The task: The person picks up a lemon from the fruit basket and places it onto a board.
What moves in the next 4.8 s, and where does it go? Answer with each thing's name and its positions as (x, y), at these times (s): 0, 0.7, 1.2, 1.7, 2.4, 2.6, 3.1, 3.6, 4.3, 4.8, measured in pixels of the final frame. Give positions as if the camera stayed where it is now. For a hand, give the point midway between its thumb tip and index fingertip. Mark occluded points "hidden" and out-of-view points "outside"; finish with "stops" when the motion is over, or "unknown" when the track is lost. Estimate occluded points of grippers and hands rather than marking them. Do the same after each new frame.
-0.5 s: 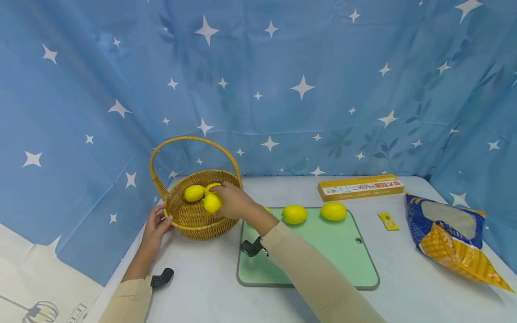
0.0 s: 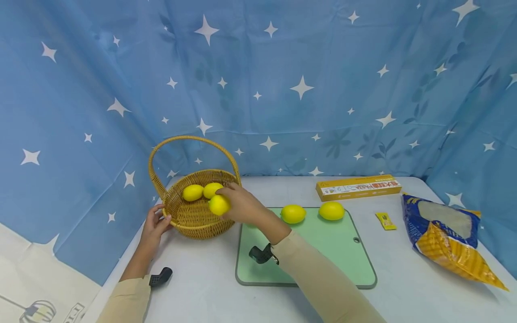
yellow lemon: (219, 205) (231, 214) (240, 223) (250, 229) (256, 242) (257, 245) (257, 249) (256, 251) (258, 258) (258, 258)
right hand: (222, 206) (233, 216) (241, 225) (252, 231) (258, 244) (259, 246) (260, 251) (258, 252) (246, 235) (232, 227)

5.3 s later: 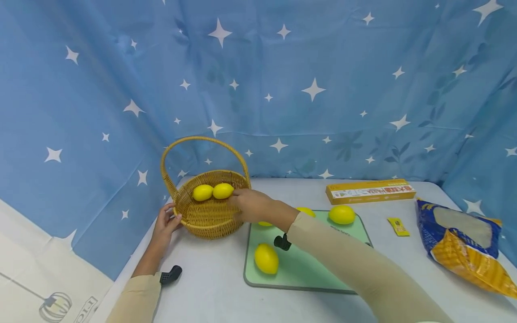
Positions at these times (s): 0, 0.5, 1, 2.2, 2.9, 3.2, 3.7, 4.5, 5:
yellow lemon: (223, 191) (223, 191) (223, 191) (217, 191) (219, 197) (218, 200) (219, 200) (221, 202) (228, 202)
right hand: (234, 212) (227, 205) (223, 203) (219, 199) (221, 197) (222, 199) (223, 196) (223, 199) (230, 202)

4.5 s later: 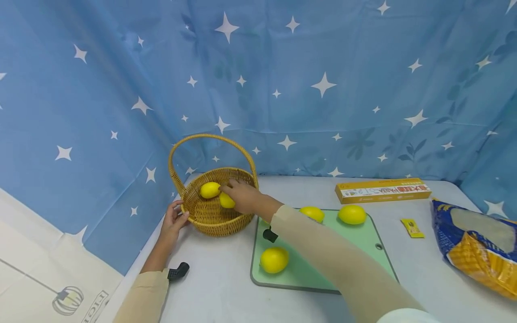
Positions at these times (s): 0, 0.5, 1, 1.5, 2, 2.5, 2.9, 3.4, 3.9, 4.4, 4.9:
yellow lemon: (228, 200) (235, 201) (244, 204) (260, 211) (276, 213) (288, 225) (296, 232) (304, 245) (309, 253) (313, 257) (313, 256)
right hand: (230, 197) (237, 200) (247, 202) (264, 211) (280, 216) (293, 227) (301, 235) (309, 248) (314, 256) stops

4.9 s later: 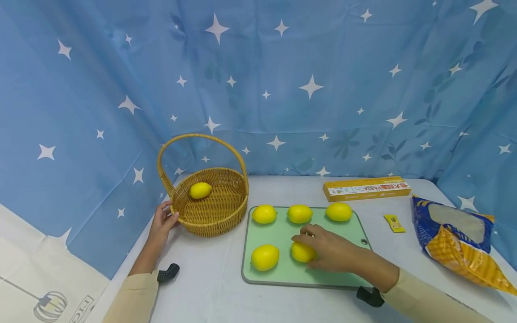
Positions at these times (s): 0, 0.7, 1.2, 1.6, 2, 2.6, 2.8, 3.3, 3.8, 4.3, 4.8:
right hand: (304, 255) (294, 251) (282, 248) (261, 241) (248, 224) (220, 207) (214, 205) (209, 204) (206, 193) stops

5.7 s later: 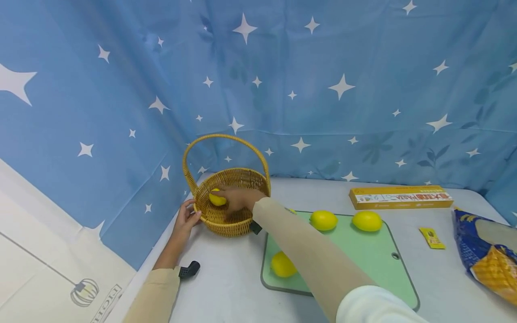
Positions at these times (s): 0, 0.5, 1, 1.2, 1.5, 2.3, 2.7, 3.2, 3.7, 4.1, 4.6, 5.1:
yellow lemon: (217, 197) (229, 205) (233, 204) (235, 205) (234, 203) (238, 206) (241, 205) (257, 208) (289, 212) (316, 222) (342, 235) (361, 250)
right hand: (221, 206) (228, 209) (237, 205) (239, 206) (239, 204) (241, 206) (245, 206) (260, 209) (292, 215) (319, 225) (345, 237) (365, 251)

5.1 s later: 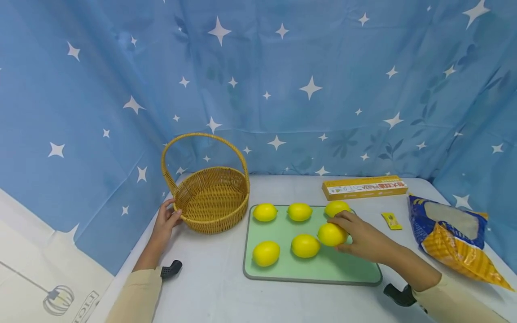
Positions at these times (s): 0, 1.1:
yellow lemon: (332, 234) (350, 247)
right hand: (335, 236) (351, 250)

